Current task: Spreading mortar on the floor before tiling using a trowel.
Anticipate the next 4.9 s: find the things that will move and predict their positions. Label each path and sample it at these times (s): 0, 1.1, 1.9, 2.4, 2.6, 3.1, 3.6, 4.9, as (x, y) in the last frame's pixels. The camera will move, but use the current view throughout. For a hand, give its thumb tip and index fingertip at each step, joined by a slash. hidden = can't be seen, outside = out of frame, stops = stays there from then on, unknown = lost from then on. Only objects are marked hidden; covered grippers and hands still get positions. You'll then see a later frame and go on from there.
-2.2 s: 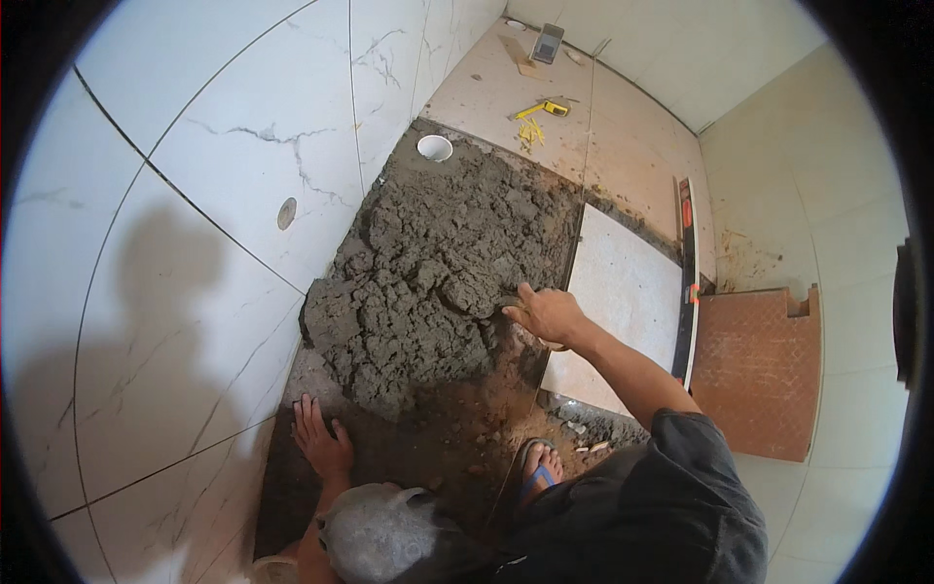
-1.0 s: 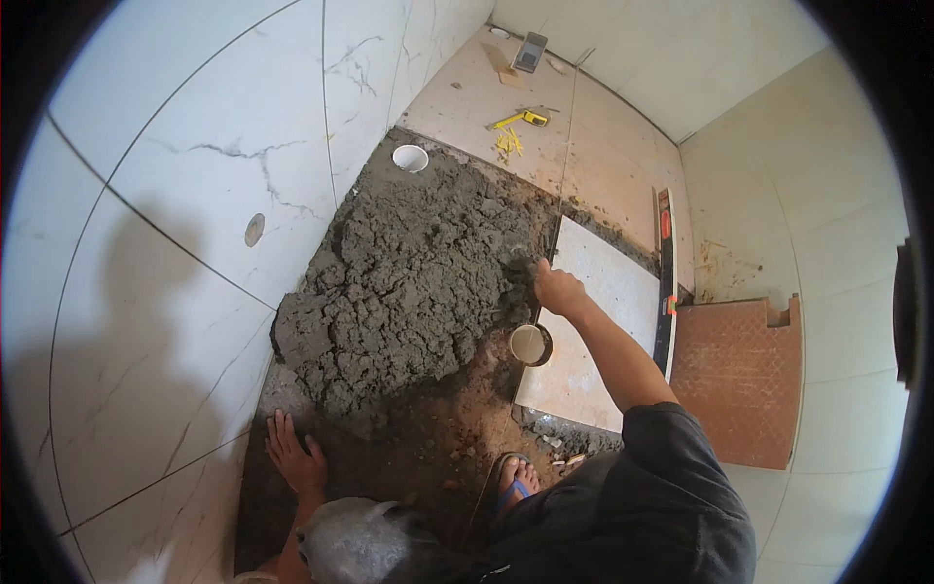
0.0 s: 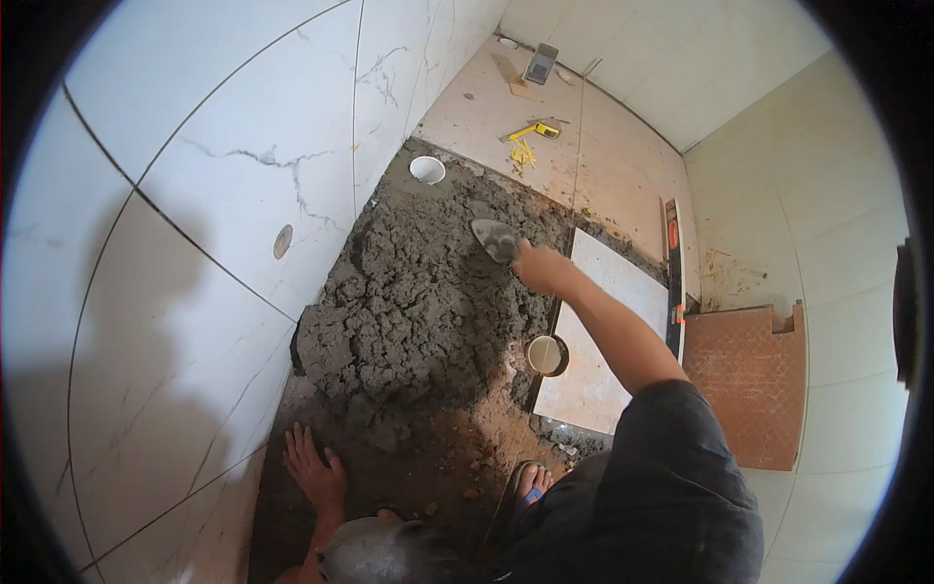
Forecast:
metal mortar trowel: (499, 242) (549, 242) (484, 207) (563, 232) (537, 212) (503, 202) (481, 208) (539, 250)
right hand: (517, 264)/(526, 251) (551, 257)/(562, 275) (511, 231)/(512, 221) (571, 249)/(579, 256) (542, 237)/(545, 245) (516, 204)/(513, 223) (512, 235)/(513, 225) (554, 261)/(562, 276)

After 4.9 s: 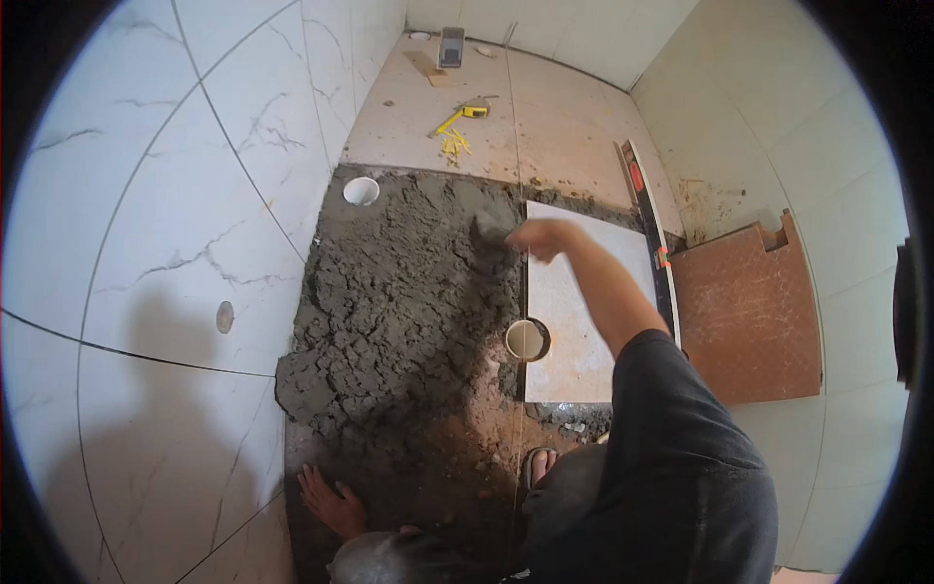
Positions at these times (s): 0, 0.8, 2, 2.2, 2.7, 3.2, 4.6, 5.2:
metal mortar trowel: (489, 237) (413, 313) (503, 275) (545, 231) (507, 257) (437, 288) (485, 350) (510, 364)
right hand: (507, 243)/(520, 255) (439, 328)/(458, 329) (521, 280)/(533, 297) (554, 243)/(562, 265) (517, 282)/(532, 290) (465, 304)/(477, 317) (510, 358)/(515, 340) (539, 366)/(553, 366)

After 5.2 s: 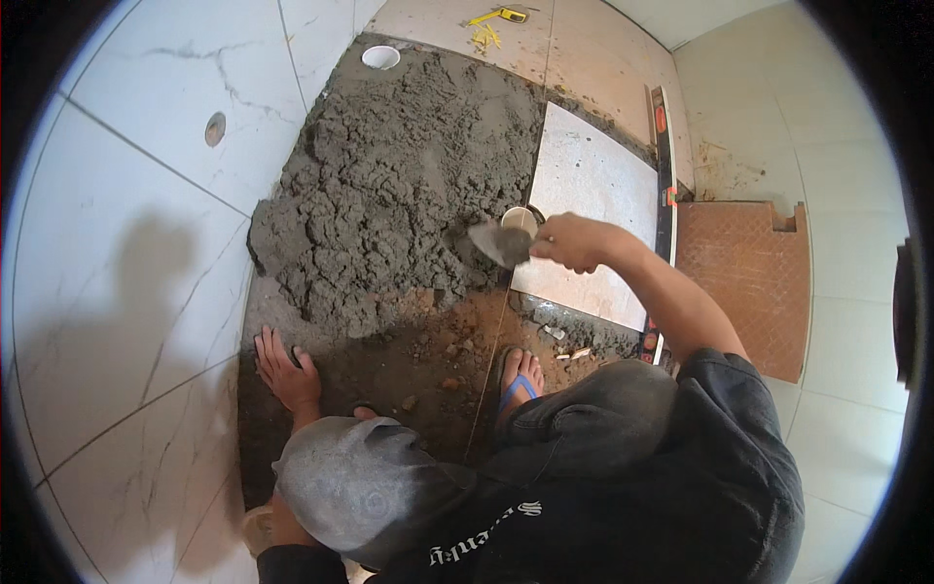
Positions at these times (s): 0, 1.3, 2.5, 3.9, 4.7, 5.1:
metal mortar trowel: (505, 244) (544, 282) (530, 258) (525, 242) (523, 263) (508, 254)
left hand: (295, 351)/(274, 331) (506, 369)/(498, 368) (510, 384)/(515, 374) (516, 418)/(527, 356) stops
right hand: (536, 251)/(548, 257) (566, 320)/(576, 317) (572, 284)/(579, 268) (562, 265)/(564, 249) (566, 280)/(570, 272) (560, 266)/(560, 263)

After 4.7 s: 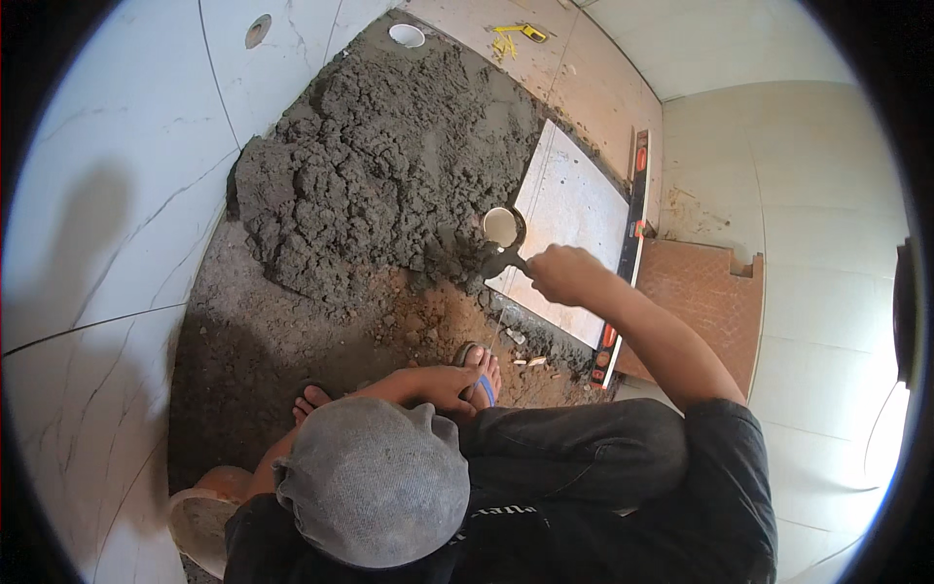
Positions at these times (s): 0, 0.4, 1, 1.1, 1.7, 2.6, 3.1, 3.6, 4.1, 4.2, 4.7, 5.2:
metal mortar trowel: (501, 261) (491, 249) (505, 256) (501, 248) (496, 261) (504, 246) (485, 291) (521, 297) (523, 249) (502, 242) (496, 229) (460, 231)
left hand: (471, 416)/(479, 366) (468, 415)/(479, 362) (471, 416)/(474, 373) (472, 418)/(476, 372) (475, 420)/(477, 371) (474, 416)/(479, 362) (473, 415)/(478, 361) (474, 416)/(487, 349) (469, 415)/(478, 360) (468, 416)/(478, 359) (460, 418)/(474, 360) (448, 424)/(463, 367)
right hand: (541, 284)/(544, 278) (541, 268)/(540, 266) (543, 272)/(537, 259) (543, 269)/(541, 256) (543, 280)/(538, 273) (544, 270)/(546, 259) (538, 300)/(532, 289) (572, 293)/(561, 286) (562, 281)/(567, 266) (538, 287)/(542, 273) (509, 248)/(524, 243) (477, 272)/(480, 264)

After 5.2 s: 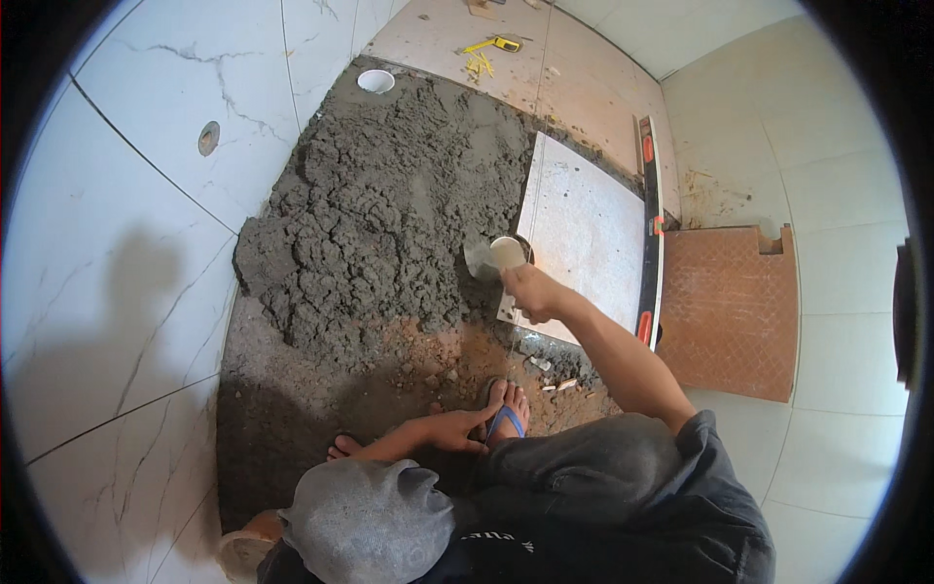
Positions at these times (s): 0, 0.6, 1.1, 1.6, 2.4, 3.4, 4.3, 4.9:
metal mortar trowel: (483, 261) (473, 249) (452, 227) (373, 319) (358, 305) (410, 194) (467, 159) (463, 200)
left hand: (488, 455)/(501, 397) (494, 449)/(508, 393) (447, 447)/(452, 408) (256, 393)/(231, 378) (298, 372)/(272, 355) stops
right hand: (505, 302)/(508, 292) (497, 275)/(516, 276) (475, 266)/(488, 244) (399, 340)/(417, 325) (381, 329)/(397, 309) (446, 202)/(461, 208) (497, 172)/(514, 193) (496, 210)/(511, 215)

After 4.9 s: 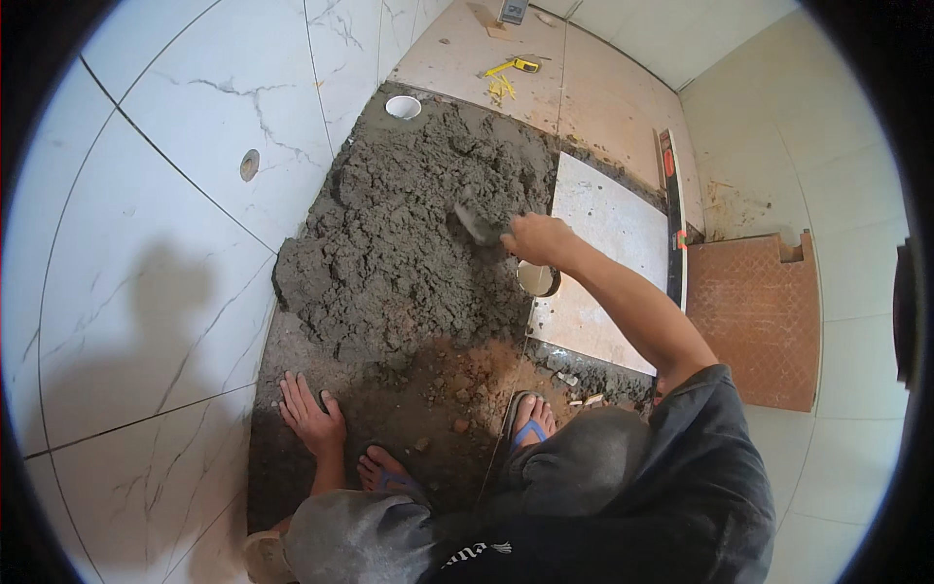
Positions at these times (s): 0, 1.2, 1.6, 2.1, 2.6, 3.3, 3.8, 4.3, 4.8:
metal mortar trowel: (479, 226) (476, 192) (407, 262) (377, 262) (394, 234) (310, 296) (329, 252) (319, 286) (438, 173)
right hand: (510, 235)/(524, 239) (524, 217)/(521, 202) (455, 281)/(447, 267) (429, 286)/(434, 265) (435, 248)/(431, 229) (354, 309)/(369, 295) (377, 267)/(401, 255) (355, 283)/(379, 262) (456, 192)/(473, 193)

